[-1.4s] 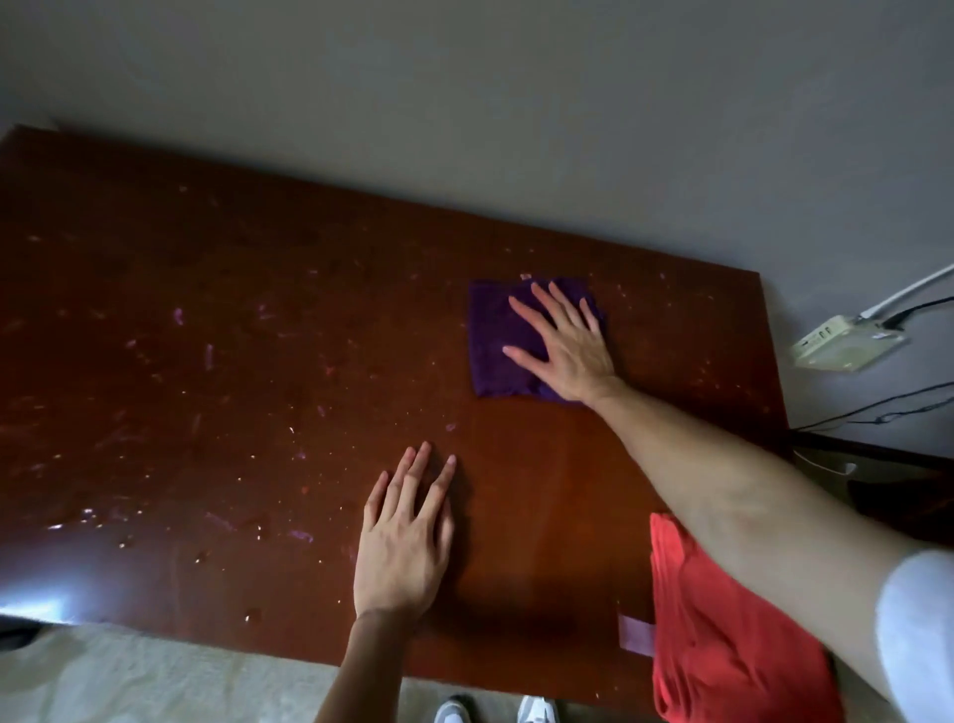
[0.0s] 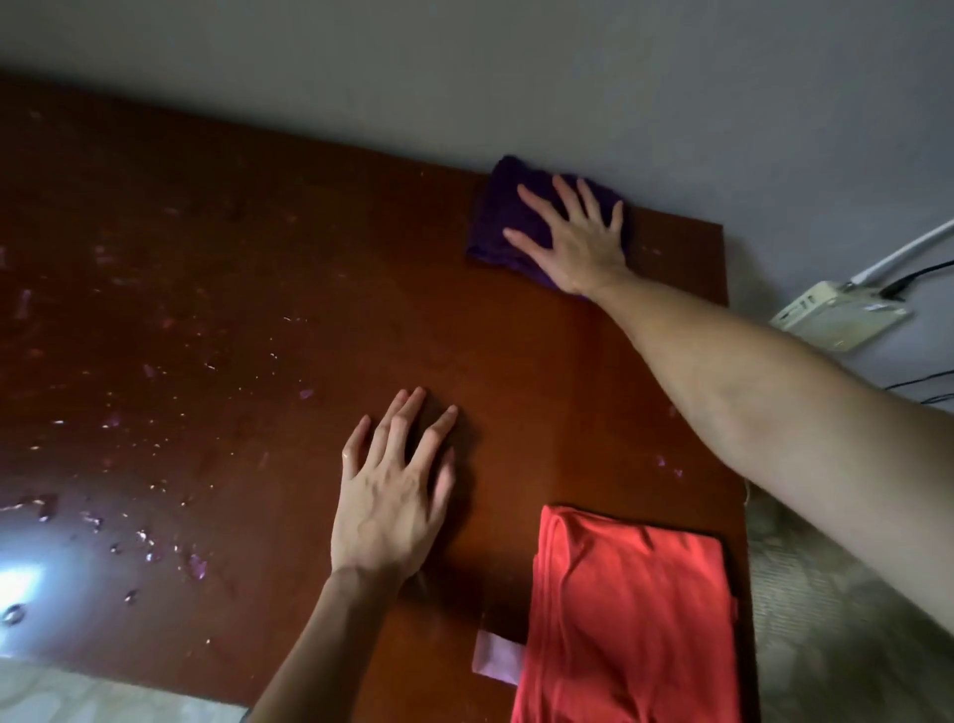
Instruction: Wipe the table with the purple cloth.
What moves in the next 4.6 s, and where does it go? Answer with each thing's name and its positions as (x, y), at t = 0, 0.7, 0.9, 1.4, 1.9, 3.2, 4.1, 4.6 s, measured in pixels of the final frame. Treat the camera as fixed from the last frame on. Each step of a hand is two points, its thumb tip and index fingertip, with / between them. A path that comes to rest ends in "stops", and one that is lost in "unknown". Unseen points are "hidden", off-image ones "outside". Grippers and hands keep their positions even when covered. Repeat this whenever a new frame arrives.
purple cloth: (547, 227) (652, 399) (643, 266) (637, 384) (509, 267) (142, 509) (323, 569) (297, 204)
left hand: (446, 457)/(445, 409) (446, 466)/(442, 415) (440, 465)/(442, 414) (444, 460)/(445, 410) (438, 455)/(419, 405) outside (88, 504)/(99, 449) (106, 491)/(115, 432)
right hand: (509, 233)/(524, 191) (618, 433)/(620, 360) (601, 280)/(614, 231) (587, 412)/(608, 343) (467, 291)/(472, 236) (35, 601)/(95, 481) (254, 652)/(294, 533) (236, 207)/(272, 157)

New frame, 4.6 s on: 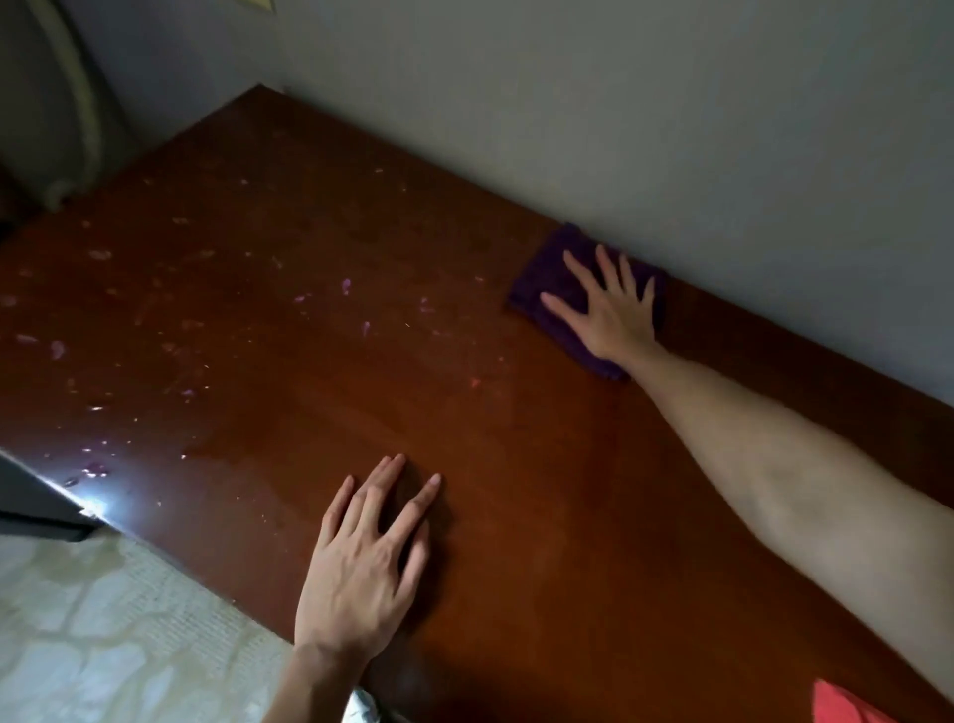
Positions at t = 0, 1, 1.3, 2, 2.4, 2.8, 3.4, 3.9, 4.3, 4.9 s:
purple cloth: (586, 301) (503, 390) (484, 227) (513, 494) (428, 284) (400, 184) (565, 425) (471, 221) (502, 517) (158, 418)
left hand: (421, 531)/(429, 475) (345, 450)/(346, 400) (345, 449)/(347, 398) (332, 439)/(318, 398) (332, 442)/(321, 395) (329, 445)/(320, 394) (331, 439)/(318, 392) (329, 440)/(319, 392) (303, 445)/(313, 416) (10, 367)/(16, 361)
right hand: (546, 296)/(571, 255) (452, 409)/(470, 342) (437, 228)/(463, 193) (449, 549)/(486, 466) (376, 299)/(406, 254) (351, 195)/(383, 161) (514, 440)/(542, 377) (429, 243)/(450, 199) (441, 593)/(467, 489) (51, 495)/(112, 394)

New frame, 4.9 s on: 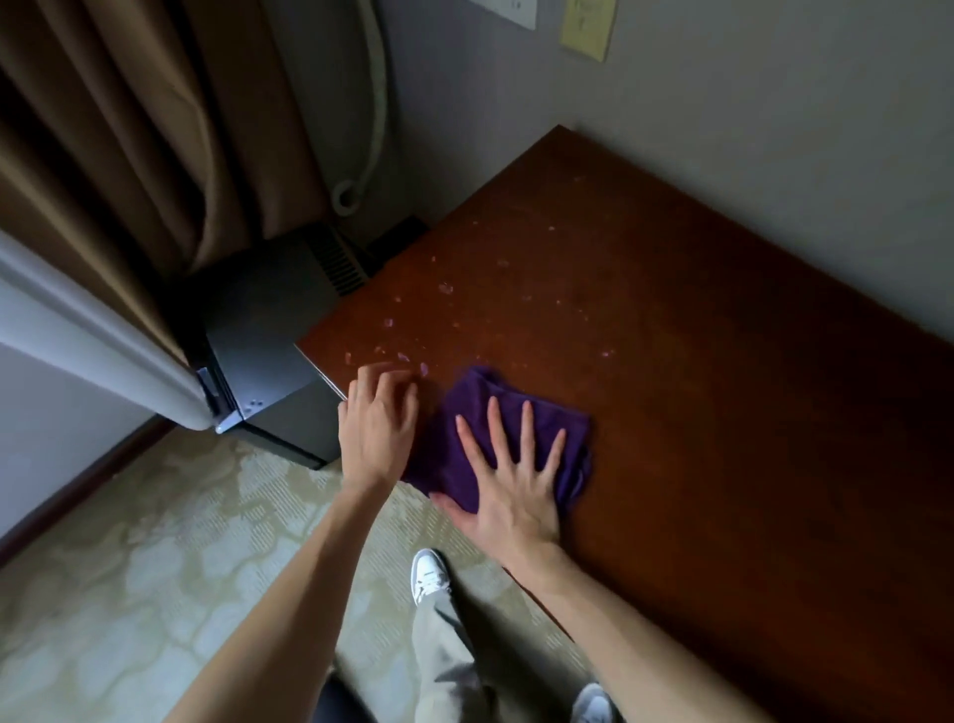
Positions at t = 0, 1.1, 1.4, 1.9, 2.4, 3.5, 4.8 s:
purple cloth: (501, 447) (554, 482) (491, 302) (490, 273) (617, 446) (642, 453) (536, 330)
left hand: (411, 388)/(407, 380) (405, 354)/(402, 327) (400, 351)/(397, 321) (404, 349)/(399, 320) (457, 343)/(453, 307) (456, 342)/(455, 306) (442, 336)/(427, 303)
right hand: (435, 495)/(466, 418) (495, 526)/(522, 448) (448, 329)/(463, 276) (453, 305)/(472, 259) (555, 467)/(581, 401) (578, 473)/(617, 414) (493, 360)/(507, 305)

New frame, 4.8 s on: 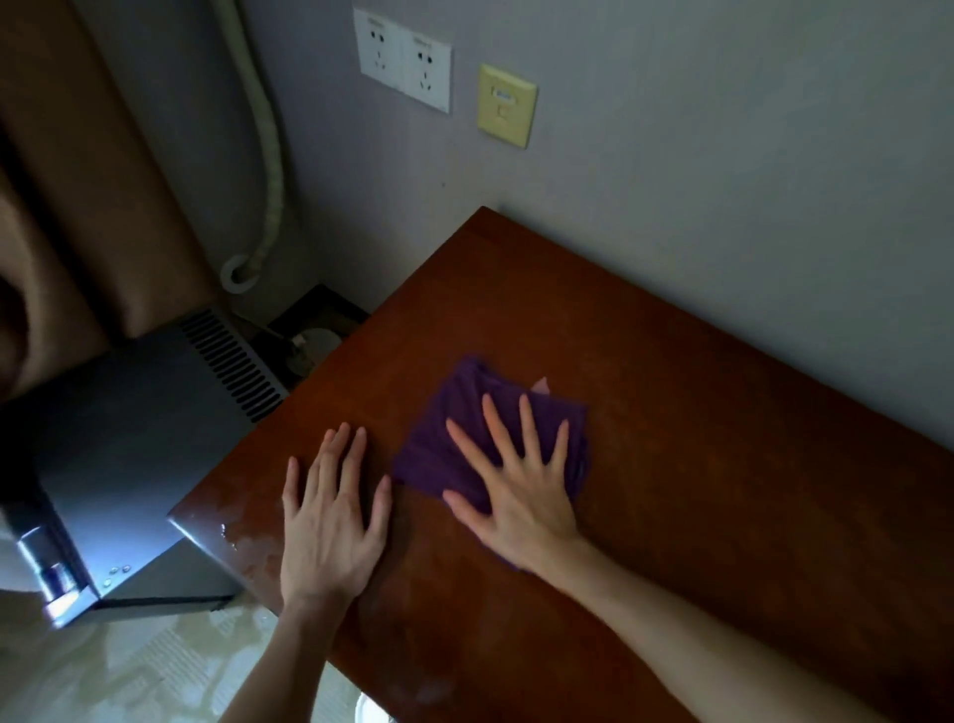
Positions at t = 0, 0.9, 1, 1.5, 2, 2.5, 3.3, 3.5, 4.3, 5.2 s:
purple cloth: (493, 452) (489, 328) (541, 408) (643, 402) (646, 364) outside (822, 432) (832, 518) outside outside
left hand: (380, 479)/(355, 433) (372, 468)/(372, 420) (374, 468)/(373, 422) (386, 468)/(374, 421) (389, 468)/(382, 419) (465, 543)/(476, 490) (668, 553)/(684, 509) (669, 553)/(684, 507) (848, 695)/(838, 624) (875, 709)/(851, 629)
right hand: (447, 496)/(455, 423) (450, 356)/(468, 306) (499, 436)/(521, 376) (595, 418)/(619, 366) (593, 380)/(626, 338) outside/(602, 698) (776, 419)/(817, 392) (784, 519)/(836, 482) outside outside

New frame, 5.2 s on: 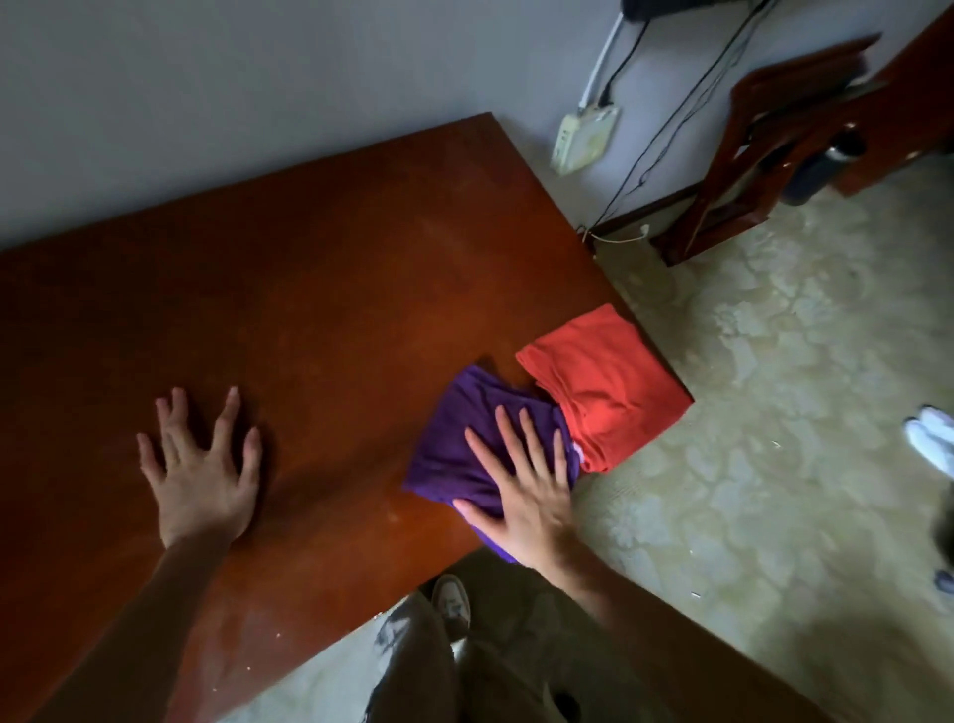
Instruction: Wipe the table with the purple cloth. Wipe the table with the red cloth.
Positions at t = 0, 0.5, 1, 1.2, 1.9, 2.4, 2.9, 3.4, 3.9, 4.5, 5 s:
purple cloth: (495, 455) (463, 443) (467, 475) (473, 481) stops
red cloth: (605, 386) (605, 386) (605, 386) (605, 386) (595, 390) (489, 222) (463, 169) (466, 201) (587, 405) (358, 189) (437, 310)
left hand: (251, 431)/(227, 393) (252, 433)/(228, 397) (278, 421)/(247, 409) (433, 439)/(416, 447) (478, 415)/(450, 388) (483, 418)/(453, 383) (481, 416)/(452, 381) (483, 416)/(455, 381) (479, 417)/(451, 384) (482, 422)/(449, 387) (455, 421)/(433, 391)
right hand: (459, 497)/(477, 430) (412, 451)/(460, 406) (413, 509)/(447, 460) (556, 491)/(546, 467) (545, 393)/(538, 343) (448, 216)/(440, 180) (443, 178)/(434, 144) (459, 226)/(438, 189) (572, 440)/(550, 384) (323, 208)/(317, 164) (417, 349)/(400, 297)

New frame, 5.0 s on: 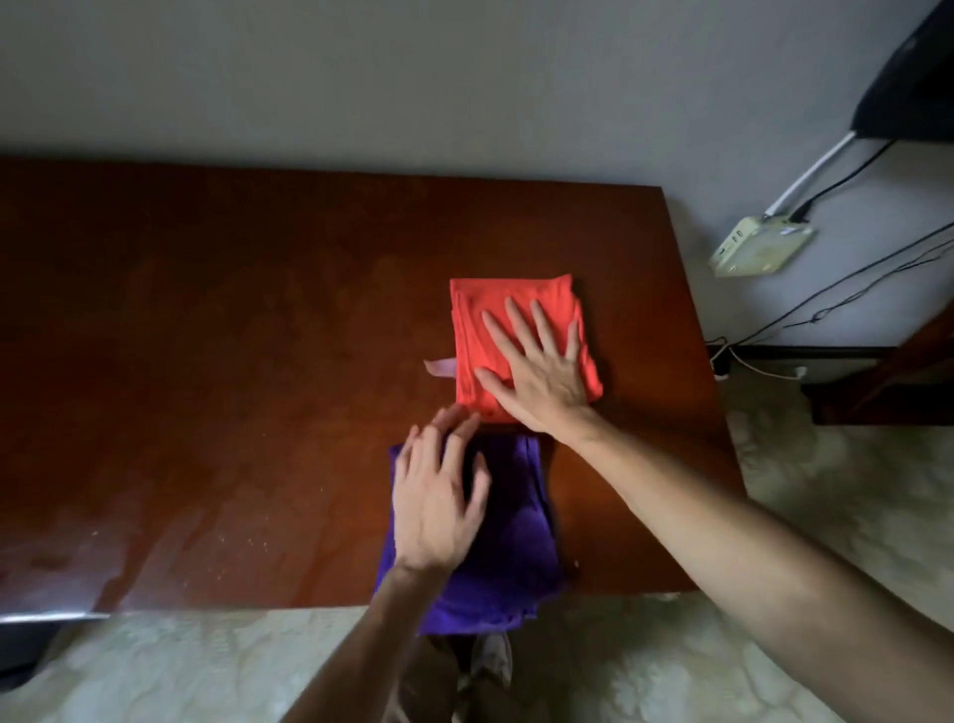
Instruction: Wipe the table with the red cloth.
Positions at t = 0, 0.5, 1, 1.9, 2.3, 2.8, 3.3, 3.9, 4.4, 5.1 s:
red cloth: (522, 349) (489, 323) (431, 204) (370, 223) (351, 277) (275, 545) (283, 259) (230, 308) (184, 460) (185, 204)
left hand: (477, 459)/(472, 419) (256, 413)/(252, 373) (258, 413)/(253, 370) (259, 421)/(253, 376) (246, 411)/(246, 373) (66, 410)/(78, 375) (66, 408)/(75, 363) stops
right hand: (480, 374)/(490, 320) (448, 355)/(447, 298) (379, 218)/(396, 180) (313, 231)/(339, 187) (288, 294)/(320, 246) (192, 590)/(232, 494) (217, 269)/(248, 219) (152, 338)/(193, 280) (95, 506)/(129, 417) (111, 221)/(148, 172)

